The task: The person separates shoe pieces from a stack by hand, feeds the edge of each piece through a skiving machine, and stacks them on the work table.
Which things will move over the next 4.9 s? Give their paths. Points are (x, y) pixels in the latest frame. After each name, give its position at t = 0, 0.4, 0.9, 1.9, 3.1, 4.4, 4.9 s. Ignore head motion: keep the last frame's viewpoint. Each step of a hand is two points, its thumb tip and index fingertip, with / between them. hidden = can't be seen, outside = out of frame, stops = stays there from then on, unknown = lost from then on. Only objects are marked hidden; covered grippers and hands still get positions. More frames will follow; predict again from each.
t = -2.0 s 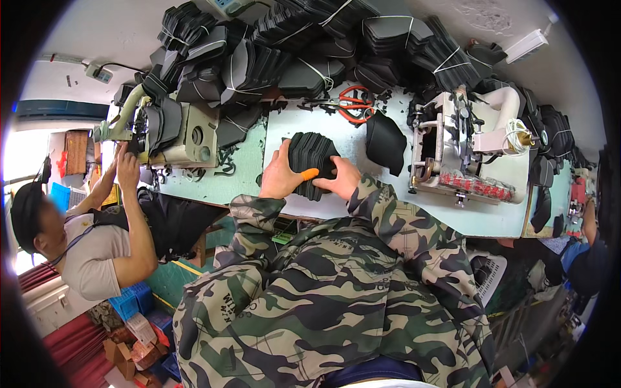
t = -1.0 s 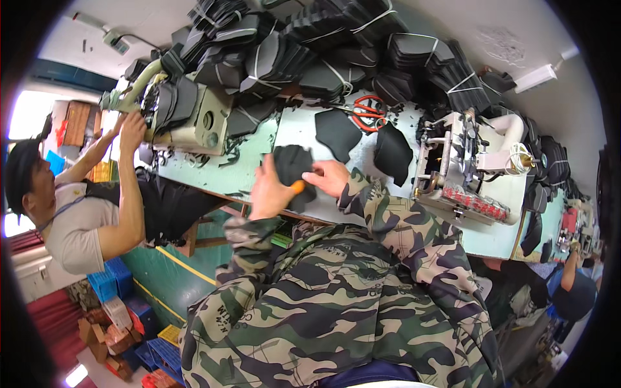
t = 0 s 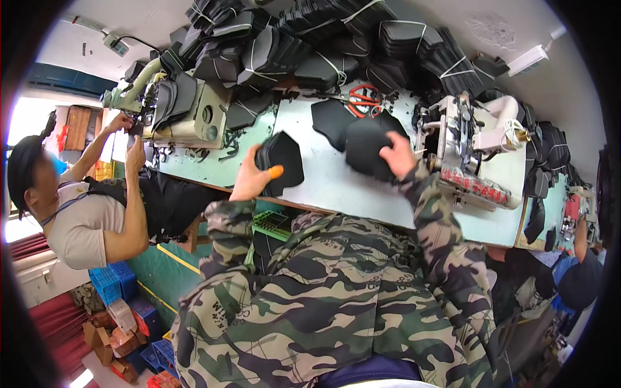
thick stack of black shoe pieces: (280, 161) (321, 162) (325, 162) (312, 163) (320, 159) (313, 160) (319, 161)
left hand: (280, 169)/(264, 147) (322, 170)/(307, 141) (324, 171)/(305, 138) (320, 179)/(299, 144) (319, 162)/(305, 152) (317, 169)/(301, 155) (326, 172)/(307, 159)
right hand: (379, 150)/(379, 138) (319, 186)/(335, 160) (338, 175)/(343, 167) (315, 170)/(322, 166) (313, 186)/(328, 167) (312, 164)/(321, 159) (321, 165)/(329, 168)

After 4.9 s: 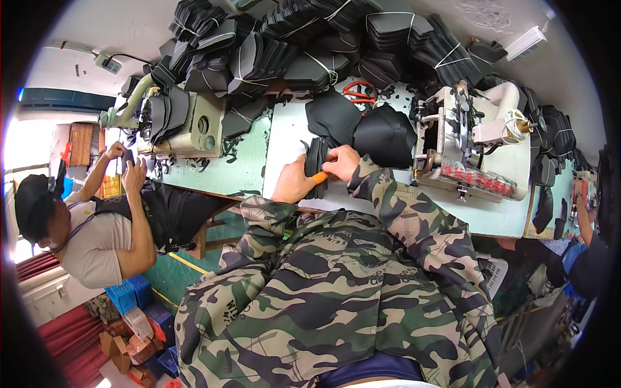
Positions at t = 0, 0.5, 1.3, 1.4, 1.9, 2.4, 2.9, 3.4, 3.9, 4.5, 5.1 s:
thick stack of black shoe pieces: (317, 163) (322, 165) (323, 166) (324, 167) (326, 170) (309, 161) (344, 158) (376, 139) (362, 138) (364, 156) (389, 194)
left hand: (325, 175)/(305, 162) (314, 174)/(303, 160) (315, 166)/(315, 166) (314, 164)/(312, 166) (323, 168)/(314, 166) (303, 160)/(301, 155) (335, 158)/(339, 153) (312, 105)/(307, 93) (326, 132)/(314, 111) (323, 136)/(310, 115) (391, 196)/(387, 160)
right hand: (320, 167)/(328, 169) (332, 170)/(336, 163) (317, 181)/(332, 164) (320, 181)/(333, 165) (333, 175)/(339, 170) (312, 178)/(322, 158) (336, 171)/(345, 156) (386, 141)/(402, 135) (361, 142)/(388, 139) (369, 152)/(372, 143) (393, 216)/(390, 197)

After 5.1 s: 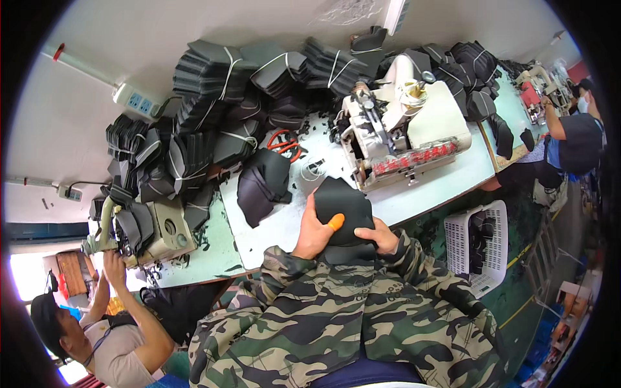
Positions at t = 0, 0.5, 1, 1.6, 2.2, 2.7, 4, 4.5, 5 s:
thick stack of black shoe pieces: (343, 215) (453, 127) (424, 119) (430, 113) (428, 119) (437, 121) (380, 198) (361, 194) (369, 187)
left hand: (344, 217)/(326, 188) (433, 178)/(425, 124) (421, 140)/(411, 97) (420, 142)/(417, 99) (423, 148)/(408, 98) (432, 140)/(439, 100) (377, 171)/(378, 164) (359, 161)/(351, 163) (363, 159)/(357, 161)
right hand: (356, 232)/(347, 216) (471, 155)/(471, 121) (442, 126)/(430, 107) (444, 135)/(433, 96) (436, 141)/(432, 110) (432, 144)/(431, 111) (405, 204)/(392, 212) (388, 187)/(377, 199) (386, 188)/(377, 202)

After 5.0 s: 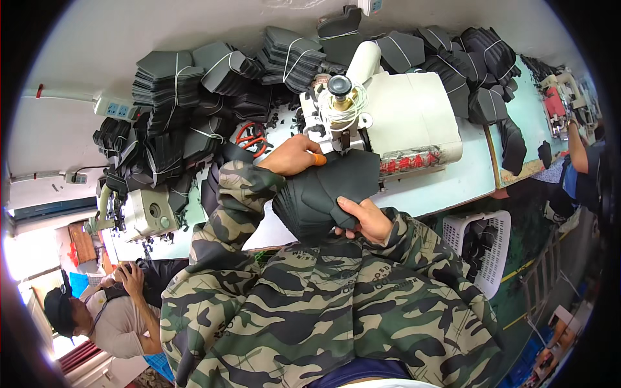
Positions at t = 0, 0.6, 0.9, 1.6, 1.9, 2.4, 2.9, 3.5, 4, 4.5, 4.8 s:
thick stack of black shoe pieces: (325, 194) (330, 194) (334, 195) (333, 195) (335, 195) (339, 196) stops
left hand: (323, 162)/(320, 162) (327, 161)/(323, 164) (320, 159)/(324, 163) (322, 160)/(324, 162) (336, 152)/(331, 152) (335, 156)/(331, 156) (326, 159)/(325, 160) (315, 166)/(318, 166) (321, 158)/(325, 153) (338, 157)/(340, 142) (344, 151)/(346, 138)
right hand: (341, 199)/(332, 211) (345, 203)/(338, 210) (349, 203)/(341, 212) (350, 207)/(342, 217) (353, 204)/(345, 215) (353, 209)/(344, 212) (355, 206)/(348, 203) (356, 208)/(351, 196) stops

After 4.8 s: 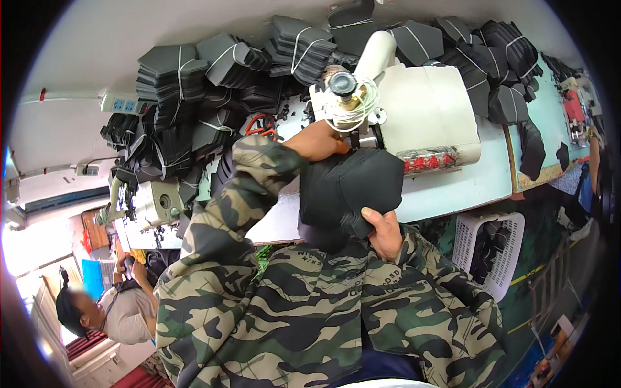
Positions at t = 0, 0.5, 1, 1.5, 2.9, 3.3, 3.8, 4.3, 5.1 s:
thick stack of black shoe pieces: (349, 196) (315, 253) (275, 257) (283, 234) (356, 229) (360, 224) (337, 219) (334, 194) (337, 192)
small stack of black shoe pieces: hidden (352, 201) (284, 207) (282, 153) stops
left hand: (349, 147)/(352, 133) (296, 217)/(314, 211) (266, 252)/(260, 233) (283, 231)/(282, 203) (358, 226)/(355, 159) (371, 231)/(370, 167) (333, 189)/(344, 170) (341, 154)/(339, 153) (331, 156)/(328, 154)
right hand: (365, 211)/(360, 192) (357, 235)/(347, 209) (298, 224)/(288, 212) (303, 243)/(293, 228) (367, 246)/(334, 222) (377, 235)/(347, 213) (346, 239)/(334, 214) (352, 200)/(344, 204) (355, 199)/(346, 194)

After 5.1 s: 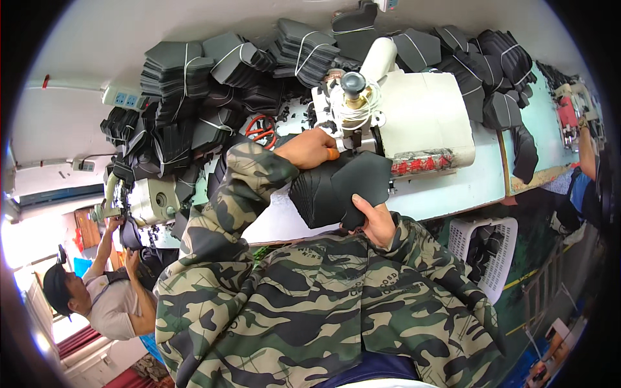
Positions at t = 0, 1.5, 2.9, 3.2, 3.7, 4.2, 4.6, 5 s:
left hand: (336, 155)/(333, 154) (336, 155)/(334, 155) (352, 147)/(348, 145) (333, 164)/(335, 163) (336, 147)/(335, 146) (344, 149)/(340, 143) (335, 156)/(335, 158) (338, 143)/(339, 137)
right hand: (356, 197)/(348, 192) (358, 200)/(353, 184) (369, 201)/(364, 187) (367, 209)/(363, 194) (369, 201)/(366, 186) (364, 207)/(360, 192) (365, 211)/(362, 197) (369, 199)/(363, 185)

